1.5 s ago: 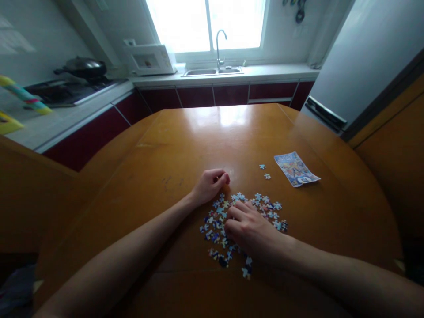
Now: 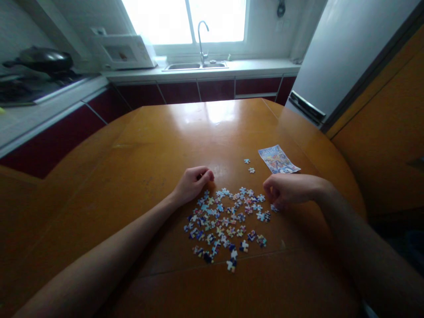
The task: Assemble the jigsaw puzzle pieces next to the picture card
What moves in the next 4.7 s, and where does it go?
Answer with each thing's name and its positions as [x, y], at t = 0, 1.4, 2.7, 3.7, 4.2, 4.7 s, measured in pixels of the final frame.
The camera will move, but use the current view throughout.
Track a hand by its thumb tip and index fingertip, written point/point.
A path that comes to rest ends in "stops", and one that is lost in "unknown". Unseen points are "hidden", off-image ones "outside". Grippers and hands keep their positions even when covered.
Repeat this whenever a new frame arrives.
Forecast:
right hand: [280, 208]/[274, 204] [260, 169]/[254, 172] stops

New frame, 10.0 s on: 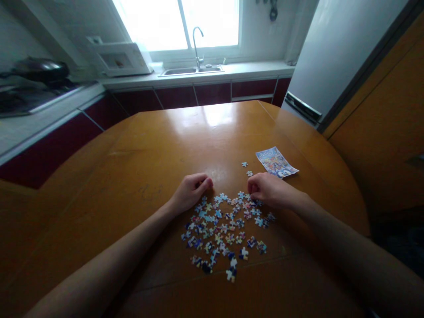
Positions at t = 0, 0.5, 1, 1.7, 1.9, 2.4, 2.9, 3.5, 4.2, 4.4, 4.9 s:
left hand: [211, 180]/[210, 190] [211, 181]/[210, 189] [212, 180]/[210, 189] [212, 181]/[211, 189] [212, 180]/[211, 190] [198, 167]/[200, 176] [194, 166]/[195, 172] [194, 166]/[196, 173] [195, 166]/[197, 173] [195, 167]/[198, 175] [196, 167]/[199, 176]
right hand: [254, 198]/[251, 197] [254, 198]/[252, 197] [256, 197]/[251, 198] [262, 189]/[259, 193] [260, 189]/[257, 193] [257, 184]/[257, 191] stops

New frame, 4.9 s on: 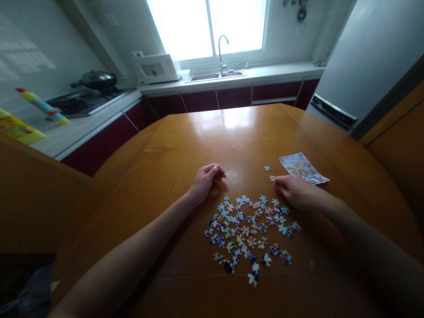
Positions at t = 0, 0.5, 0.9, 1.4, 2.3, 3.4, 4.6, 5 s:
blue patterned puzzle piece: hidden hidden hidden [233, 214] [239, 182] [267, 170] stops
left hand: [221, 166]/[222, 175] [238, 202]/[234, 203] [226, 223]/[236, 220] [226, 219]/[233, 222] [238, 186]/[238, 182] [267, 172]/[268, 169] [265, 170]/[270, 172] [265, 170]/[271, 173]
right hand: [278, 188]/[281, 195] [279, 189]/[282, 195] [278, 189]/[280, 195] [278, 188]/[280, 195] [278, 187]/[279, 195] [278, 170]/[273, 174] [276, 173]/[268, 173] [276, 173]/[268, 171]

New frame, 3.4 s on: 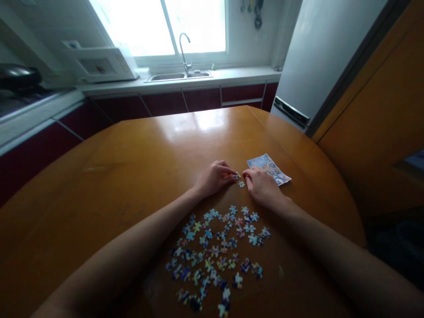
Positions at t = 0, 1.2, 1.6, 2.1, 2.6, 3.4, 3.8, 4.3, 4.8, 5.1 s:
left hand: [236, 179]/[237, 176] [234, 178]/[239, 179] [233, 178]/[240, 180] [232, 179]/[240, 180] [233, 180]/[241, 181] stops
right hand: [246, 177]/[242, 180] [244, 180]/[237, 180] [244, 179]/[237, 178] [244, 180]/[238, 181] [244, 187]/[244, 186] [244, 186]/[243, 184] [243, 185]/[242, 184] [243, 186]/[242, 185] [245, 185]/[243, 187] [243, 187]/[241, 191]

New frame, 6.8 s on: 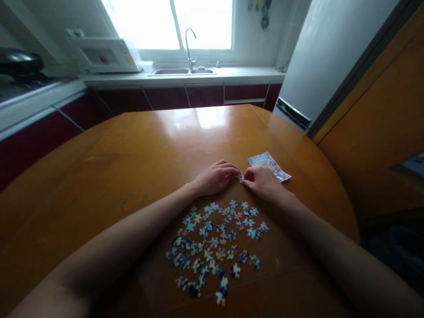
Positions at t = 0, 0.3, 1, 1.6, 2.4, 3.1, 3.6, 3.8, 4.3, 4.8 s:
light blue puzzle piece: [240, 176] [241, 176] [241, 176] [240, 174] [239, 174] [239, 174] [239, 174] [239, 174] [238, 174] [233, 182]
pale blue and yellow puzzle piece: [241, 180] [243, 180] [242, 180] [242, 180] [242, 181] [242, 181] [242, 181] [242, 181] [241, 180] [235, 188]
blue patterned puzzle piece: [240, 178] [240, 178] [241, 178] [241, 177] [240, 177] [240, 177] [240, 177] [240, 177] [240, 177] [234, 184]
pale blue puzzle piece: hidden hidden hidden hidden [220, 209] [217, 208] [220, 191] [220, 191] [223, 187] [226, 181]
left hand: [232, 176]/[243, 176] [233, 178]/[244, 181] [231, 177]/[243, 178] [231, 176]/[241, 177] [227, 170]/[231, 170] [212, 206]/[215, 209] [227, 179]/[228, 184] [228, 184]/[220, 184] [222, 185]/[223, 186] [225, 181]/[223, 183]
right hand: [243, 182]/[245, 183] [243, 183]/[246, 183] [243, 183]/[246, 183] [243, 182]/[246, 183] [244, 174]/[246, 178] [245, 173]/[246, 178] [245, 174]/[246, 179] [246, 173]/[247, 178] [243, 181]/[242, 180] [236, 190]/[236, 183]

